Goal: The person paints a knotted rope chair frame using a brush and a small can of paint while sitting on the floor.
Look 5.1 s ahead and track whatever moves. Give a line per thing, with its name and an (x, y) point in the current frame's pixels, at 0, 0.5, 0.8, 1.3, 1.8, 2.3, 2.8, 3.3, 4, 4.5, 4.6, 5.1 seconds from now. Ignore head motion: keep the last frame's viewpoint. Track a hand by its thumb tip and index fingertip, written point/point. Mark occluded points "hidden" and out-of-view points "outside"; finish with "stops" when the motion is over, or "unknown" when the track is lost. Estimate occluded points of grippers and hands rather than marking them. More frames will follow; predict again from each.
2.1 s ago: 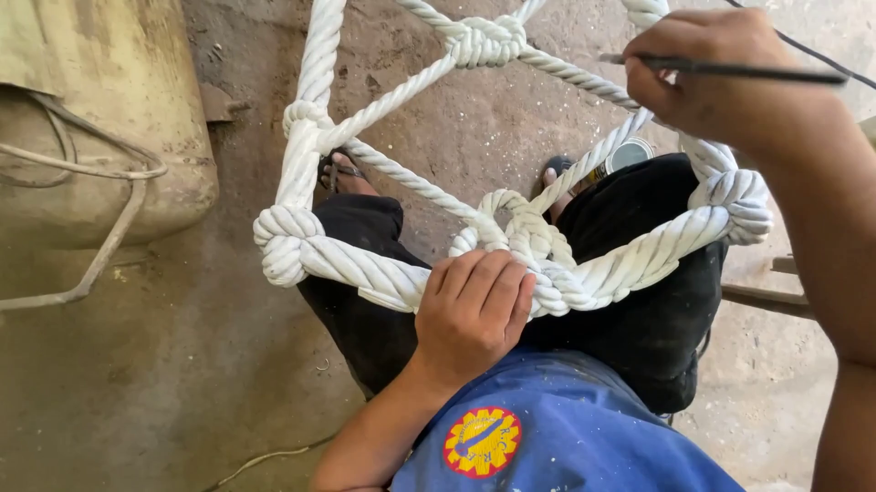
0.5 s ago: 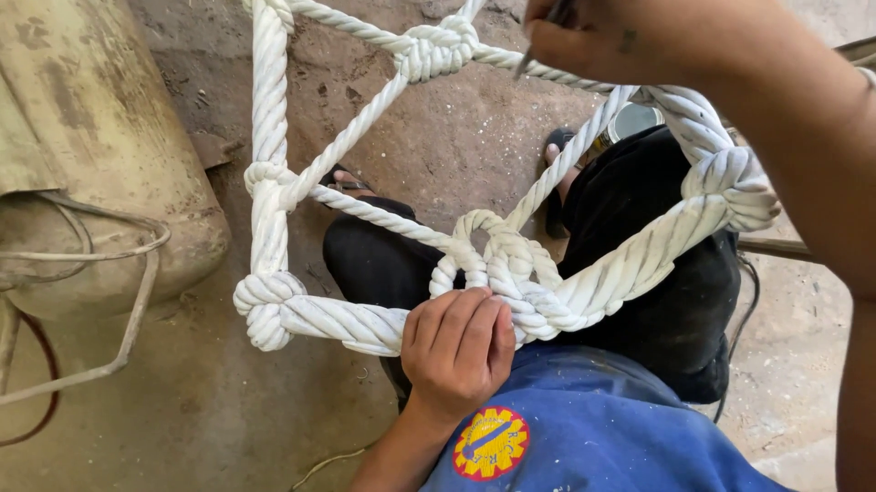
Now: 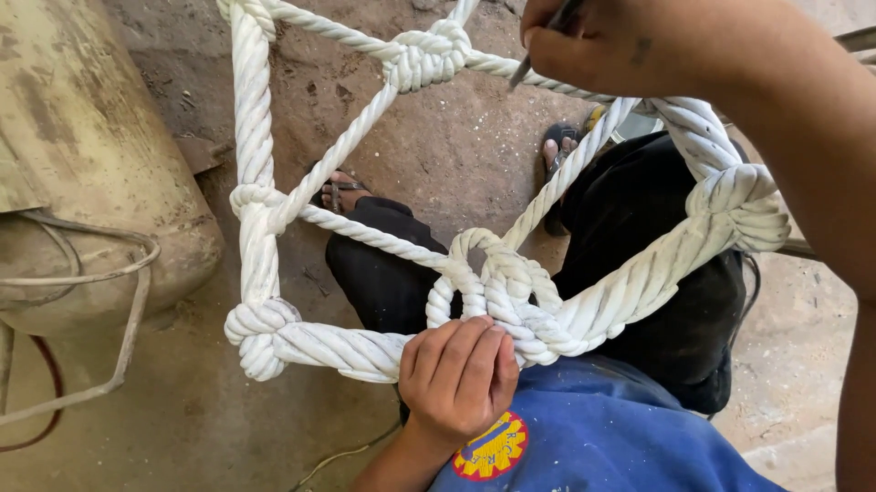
white knotted rope chair frame: (427, 57) (447, 45) (428, 28) (399, 53) (406, 46) (388, 56) (401, 49) (397, 55) stops
long thin black paintbrush: (564, 16) (741, 17) (819, 17) (637, 145) (700, 146) outside outside outside outside outside outside outside
left hand: (507, 339)/(499, 333) (509, 337)/(517, 310) (450, 367)/(446, 314) (425, 345)/(400, 311) (454, 360)/(422, 304) (440, 337)/(438, 299) (462, 348)/(434, 299) (457, 350)/(439, 300) (445, 307)/(443, 297) stops

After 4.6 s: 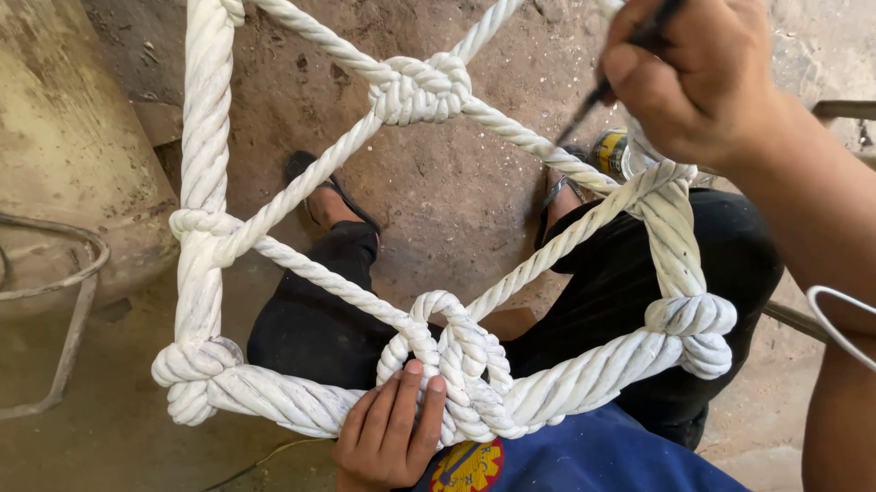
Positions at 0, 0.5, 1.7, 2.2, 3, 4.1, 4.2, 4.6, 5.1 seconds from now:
long thin black paintbrush: (641, 38) (615, 27) (610, 99) (614, 202) (618, 245) (566, 212) (547, 222) (661, 287) (615, 245)
left hand: (441, 387)/(440, 381) (443, 385)/(440, 382) (440, 385)/(439, 381) (428, 440)/(437, 388) (430, 425)/(438, 399) (436, 409)/(441, 394) (435, 411)/(441, 393) (426, 419)/(442, 400) (427, 425)/(442, 404)
right hand: (624, 49)/(613, 54) (612, 21)/(596, 51) (555, 127)/(557, 130) (559, 201)/(555, 197) (572, 243)/(570, 231) (554, 223)/(560, 212) (528, 234)/(524, 216) (598, 280)/(579, 252) (569, 258)/(560, 228)

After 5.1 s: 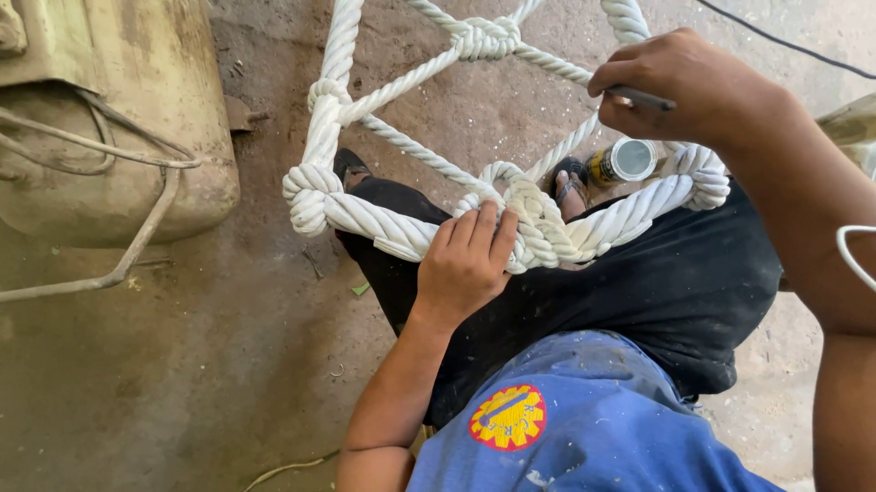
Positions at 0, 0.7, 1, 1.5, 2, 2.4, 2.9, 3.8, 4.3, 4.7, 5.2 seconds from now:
long thin black paintbrush: (632, 96) (610, 57) (707, 14) (544, 81) (511, 155) (506, 149) (512, 22) (510, 55) outside outside outside
left hand: (499, 232)/(511, 213) (500, 258)/(513, 214) (555, 199)/(544, 150) (603, 51)/(608, 52) (567, 111)/(580, 104) (558, 109)/(568, 107) (609, 51)/(607, 60) (582, 69)/(584, 73) (597, 22)/(593, 25) (565, 38)/(563, 44) (606, 14)/(604, 21)
right hand: (601, 110)/(591, 99) (578, 85)/(568, 81) (678, 37)/(663, 30) outside outside outside outside/(680, 3) outside outside stops

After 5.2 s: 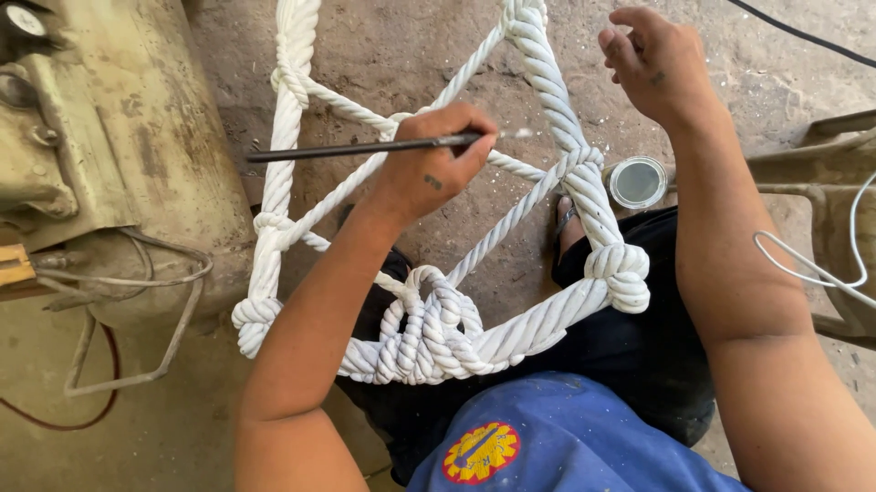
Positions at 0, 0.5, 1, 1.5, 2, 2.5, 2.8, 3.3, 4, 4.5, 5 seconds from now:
long thin black paintbrush: (390, 146) (358, 160) (375, 196) (376, 207) (369, 211) (374, 217) (371, 219) (367, 180) (366, 169) (369, 176) (388, 196)
left hand: (486, 140)/(488, 145) (395, 141)/(394, 146) (402, 168)/(409, 167) (400, 175)/(403, 177) (388, 184)/(395, 180) (384, 187)/(388, 186) (387, 183)/(390, 181) (391, 173)/(396, 171) (398, 143)/(403, 141) (408, 140)/(413, 140) (416, 163)/(424, 157)

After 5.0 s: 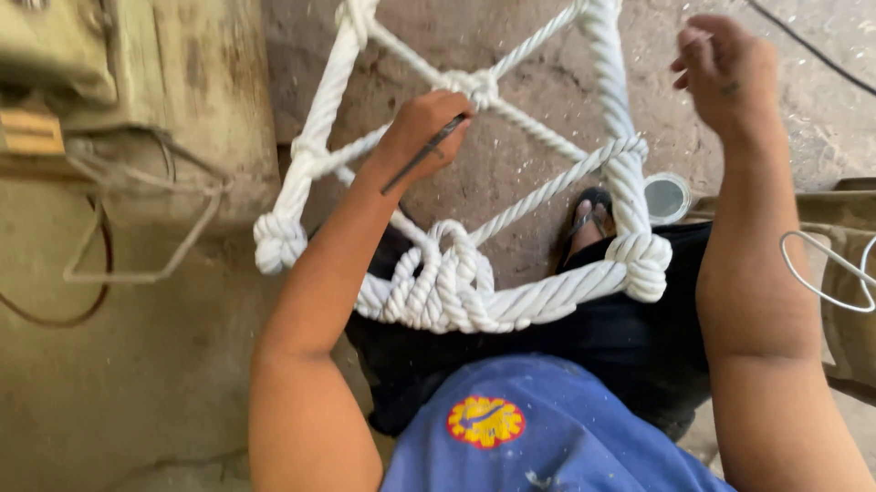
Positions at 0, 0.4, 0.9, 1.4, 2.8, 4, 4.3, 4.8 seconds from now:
white knotted rope chair frame: (465, 92) (465, 92) (465, 92) (460, 94) (462, 93) (417, 82) (418, 75) (418, 73)
long thin black paintbrush: (428, 148) (573, 109) (733, 106) (708, 204) (788, 196) (721, 142) (616, 187) (689, 239)
left hand: (463, 120)/(473, 117) (488, 106)/(494, 123) (504, 301)/(481, 259) (491, 326)/(461, 294) (486, 325)/(459, 292) (408, 307)/(375, 270) (420, 307)/(374, 265) (423, 305)/(375, 265)
right hand: (688, 34)/(687, 27) (556, 201)/(547, 102) (722, 107)/(720, 82) (701, 187)/(701, 195) (777, 174)/(782, 158) (656, 125)/(665, 118) (533, 155)/(527, 136) (593, 153)/(585, 145)

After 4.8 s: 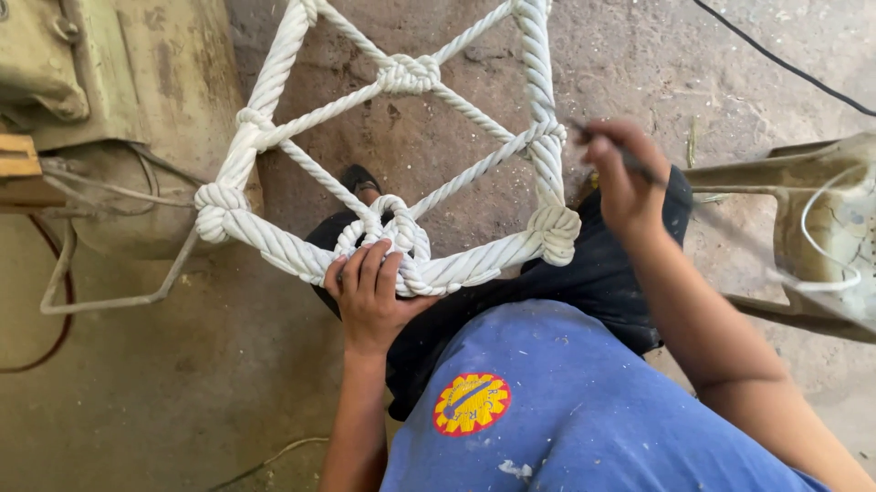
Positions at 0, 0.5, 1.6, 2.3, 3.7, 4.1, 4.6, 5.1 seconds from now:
white knotted rope chair frame: (408, 74) (412, 66) (405, 63) (391, 77) (382, 93) stops
long thin black paintbrush: (684, 198) outside (532, 74) (446, 106) (460, 112) (474, 121) (555, 207) (560, 203)
right hand: (594, 132)/(584, 126) outside/(643, 9) (450, 143)/(453, 152) (427, 157)/(447, 173) (427, 167)/(433, 163) (416, 193)/(420, 193) (450, 209)/(450, 207) (457, 205)/(456, 202)

